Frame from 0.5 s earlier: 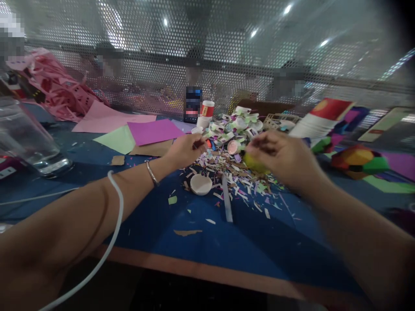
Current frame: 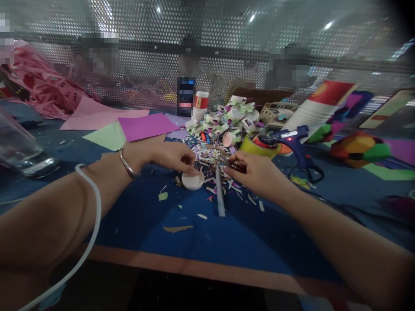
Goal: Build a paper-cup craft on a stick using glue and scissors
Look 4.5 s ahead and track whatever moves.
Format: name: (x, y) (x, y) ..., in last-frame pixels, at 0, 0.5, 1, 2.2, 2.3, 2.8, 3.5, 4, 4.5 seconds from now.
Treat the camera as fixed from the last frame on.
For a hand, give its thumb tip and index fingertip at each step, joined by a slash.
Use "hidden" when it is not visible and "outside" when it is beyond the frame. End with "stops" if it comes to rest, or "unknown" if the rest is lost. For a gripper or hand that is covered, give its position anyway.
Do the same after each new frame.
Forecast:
white paper cup base: (193, 180) (209, 160) (218, 163) (208, 147) (207, 146) (201, 141) (221, 159) (215, 147) (208, 148)
white paper cup base: hidden hidden hidden (221, 168) (218, 172) (213, 184) (212, 181) stops
small metal scissors: (235, 164) (233, 157) (238, 156) (234, 157) (231, 159) (229, 171) (239, 152) (238, 152) (236, 158)
left hand: (198, 175)/(186, 172) (205, 154)/(199, 155) (222, 152)/(217, 151) (209, 159)/(216, 136) (209, 157)/(216, 135) (206, 146)/(206, 138) (230, 171)/(225, 157) (227, 166)/(221, 137) (228, 163)/(210, 138)
right hand: (224, 169)/(231, 169) (219, 162)/(225, 162) (223, 158)/(231, 161) (225, 161)/(230, 163) (222, 164)/(227, 166) (218, 174)/(222, 175) (231, 155)/(235, 158) (228, 158)/(231, 155) (223, 162)/(228, 162)

